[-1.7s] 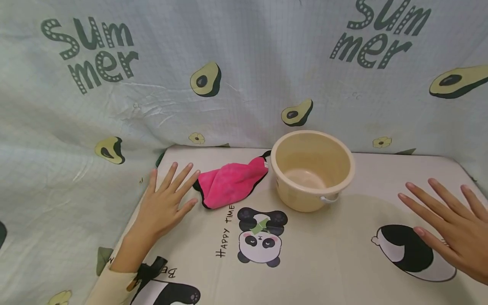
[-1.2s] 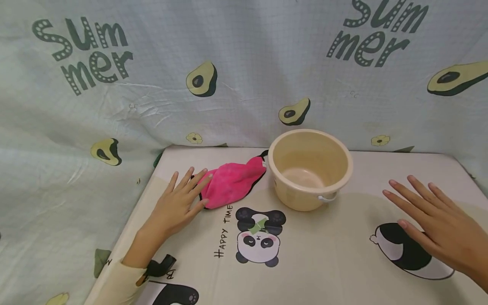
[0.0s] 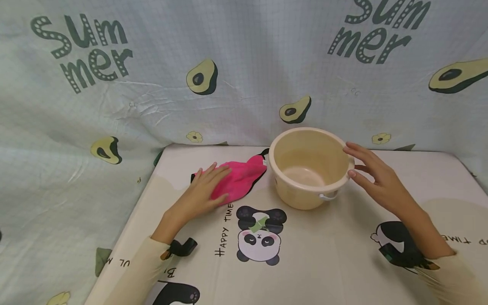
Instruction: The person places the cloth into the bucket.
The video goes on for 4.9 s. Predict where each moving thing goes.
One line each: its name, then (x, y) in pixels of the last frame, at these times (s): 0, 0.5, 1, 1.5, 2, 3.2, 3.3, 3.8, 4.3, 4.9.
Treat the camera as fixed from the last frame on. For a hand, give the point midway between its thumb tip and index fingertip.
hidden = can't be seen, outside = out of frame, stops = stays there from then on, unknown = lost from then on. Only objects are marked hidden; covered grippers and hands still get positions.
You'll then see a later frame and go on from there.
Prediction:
pink cloth with black trim: (230, 181) (230, 181) (231, 182) (232, 183) (233, 182) (237, 167) (237, 165) (237, 155) (240, 149) (246, 147)
left hand: (227, 183) (228, 181) (232, 182) (232, 185) (231, 183) (232, 162) (231, 161) (230, 152) (231, 147) (237, 146)

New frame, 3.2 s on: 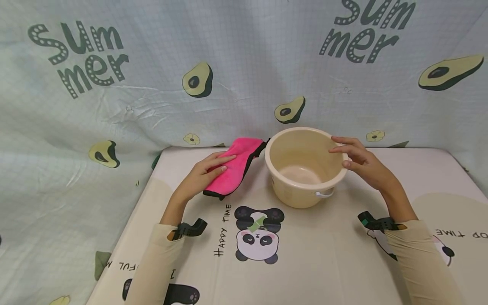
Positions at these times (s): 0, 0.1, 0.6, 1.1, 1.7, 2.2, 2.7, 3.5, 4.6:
pink cloth with black trim: (233, 167) (233, 165) (233, 156) (235, 149) (241, 146) (245, 148) (250, 149) (263, 145) (281, 154)
left hand: (228, 163) (228, 161) (226, 153) (227, 148) (232, 147) (235, 150) (238, 150) (251, 148) (278, 149)

